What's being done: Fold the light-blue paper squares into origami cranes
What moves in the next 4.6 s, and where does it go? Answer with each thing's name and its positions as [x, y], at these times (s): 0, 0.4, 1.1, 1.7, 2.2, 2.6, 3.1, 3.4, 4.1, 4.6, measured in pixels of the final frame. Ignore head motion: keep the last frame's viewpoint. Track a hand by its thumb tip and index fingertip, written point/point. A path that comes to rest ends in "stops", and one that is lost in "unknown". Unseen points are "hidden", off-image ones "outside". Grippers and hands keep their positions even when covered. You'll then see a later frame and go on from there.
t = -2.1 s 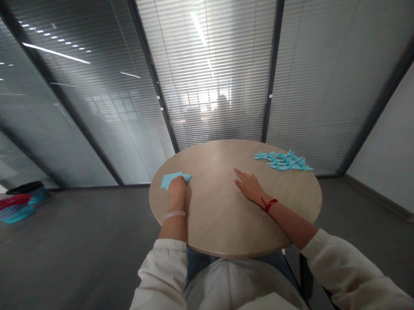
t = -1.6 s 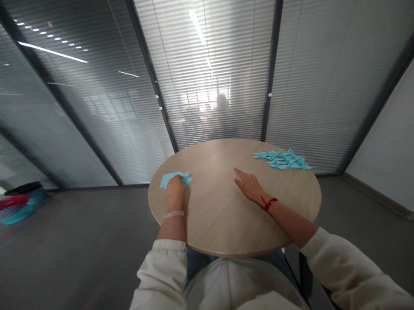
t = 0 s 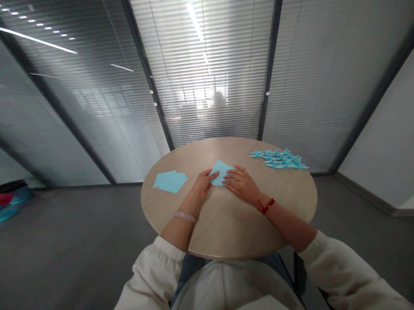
light-blue origami paper sheet: [221, 173] [228, 176] [233, 179] [232, 180] [233, 180] [233, 181] [233, 181] [233, 182] [228, 176] [228, 177]
left hand: [221, 173]/[222, 171] [225, 175]/[228, 176] [233, 183]/[234, 180] [233, 182]/[233, 180] [233, 182]/[233, 180] [233, 183]/[233, 182] [233, 183]/[233, 182] [233, 183]/[233, 181] [224, 172]/[221, 168] [223, 170]/[220, 167]
right hand: [225, 186]/[222, 185] [232, 175]/[233, 175] [232, 177]/[234, 168] [232, 175]/[233, 172] [232, 175]/[233, 173] [232, 174]/[232, 173] [232, 173]/[232, 172] [233, 174]/[233, 173] [234, 172]/[232, 169] [234, 172]/[231, 169]

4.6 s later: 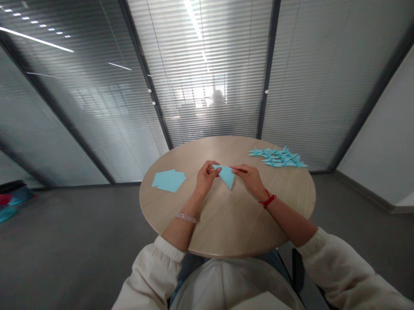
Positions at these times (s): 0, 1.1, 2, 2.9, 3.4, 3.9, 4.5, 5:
light-blue origami paper sheet: [226, 176] [226, 175] [227, 177] [228, 174] [229, 171] [229, 169] [231, 166] [232, 163]
left hand: [222, 169]/[219, 166] [215, 164]/[217, 164] [225, 171]/[225, 173] [231, 175]/[233, 183] [232, 177]/[234, 185] [233, 179]/[233, 185] [233, 180]/[231, 187] [229, 177]/[227, 184]
right hand: [233, 171]/[230, 168] [232, 171]/[231, 170] [232, 172]/[231, 172] [235, 169]/[234, 169] [235, 168]/[235, 168] [237, 167]/[236, 166] [239, 165]/[239, 164] [240, 165]/[240, 163]

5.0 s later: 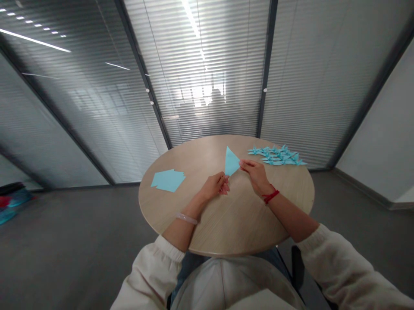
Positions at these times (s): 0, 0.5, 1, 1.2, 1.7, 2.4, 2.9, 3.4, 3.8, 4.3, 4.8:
light-blue origami paper sheet: [232, 162] [232, 161] [228, 163] [226, 166] [224, 170] [222, 177] [221, 180] [221, 181] [220, 184] [222, 176] [220, 172]
left hand: [229, 176]/[227, 183] [227, 174]/[226, 180] [227, 172]/[226, 178] [226, 171]/[225, 179] [223, 169]/[221, 179] [221, 168]/[217, 177] [220, 166]/[220, 174] [219, 165]/[221, 169] [216, 163]/[218, 167] [220, 165]/[220, 166] [219, 168]/[217, 172]
right hand: [240, 163]/[240, 162] [240, 163]/[240, 163] [237, 165]/[236, 164] [235, 167]/[235, 166] [232, 170]/[232, 169] [230, 175]/[230, 175] [229, 178]/[229, 178] [229, 178]/[229, 179] [228, 180]/[228, 181] [231, 176]/[230, 175] [229, 180]/[223, 173]

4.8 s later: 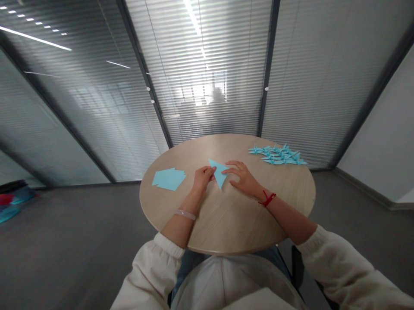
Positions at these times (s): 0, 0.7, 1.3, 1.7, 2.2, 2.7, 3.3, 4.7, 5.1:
light-blue origami paper sheet: [219, 172] [224, 172] [232, 176] [233, 176] [232, 180] [231, 180] [231, 179] [224, 174] [224, 175]
left hand: [218, 168]/[216, 171] [226, 177]/[224, 176] [231, 180]/[232, 181] [233, 179]/[232, 178] [231, 180]/[230, 179] [231, 181]/[230, 178] [230, 180]/[231, 178] [224, 169]/[224, 170] [222, 168]/[223, 171]
right hand: [228, 180]/[223, 173] [226, 176]/[227, 178] [231, 171]/[232, 172] [231, 171]/[231, 167] [229, 172]/[229, 170] stops

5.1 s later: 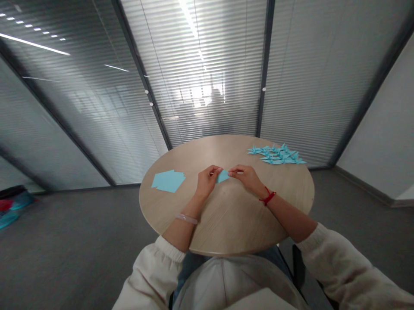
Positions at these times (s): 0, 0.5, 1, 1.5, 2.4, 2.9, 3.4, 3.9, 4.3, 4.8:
left hand: [221, 169]/[222, 172] [221, 169]/[222, 172] [221, 169]/[222, 173] [221, 168]/[222, 170] [223, 171]/[223, 176] [219, 169]/[221, 171] [228, 180]/[227, 164] [228, 176]/[227, 167] [225, 170]/[225, 167] [221, 169]/[223, 169]

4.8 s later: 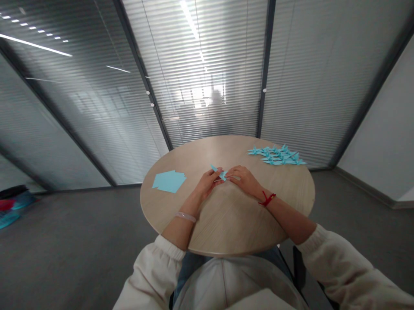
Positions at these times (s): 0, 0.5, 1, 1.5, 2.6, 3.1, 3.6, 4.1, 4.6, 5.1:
light-blue origami paper sheet: [222, 174] [223, 173] [225, 170] [230, 174] [230, 178] [228, 177] [227, 176] [227, 180] [221, 172] [225, 177]
left hand: [222, 170]/[224, 170] [222, 169]/[226, 170] [221, 167]/[226, 171] [230, 182]/[231, 173] [228, 177]/[224, 174] [227, 175]/[223, 165] [223, 174]/[220, 162] [224, 175]/[225, 164] [213, 168]/[213, 161] [222, 175]/[221, 163]
right hand: [227, 178]/[225, 179] [229, 175]/[230, 175] [233, 171]/[234, 172] [235, 168]/[240, 166] [235, 169]/[234, 167] [230, 174]/[232, 171] [231, 173]/[231, 171] [228, 175]/[228, 177] [236, 167]/[235, 169] [228, 176]/[228, 171]

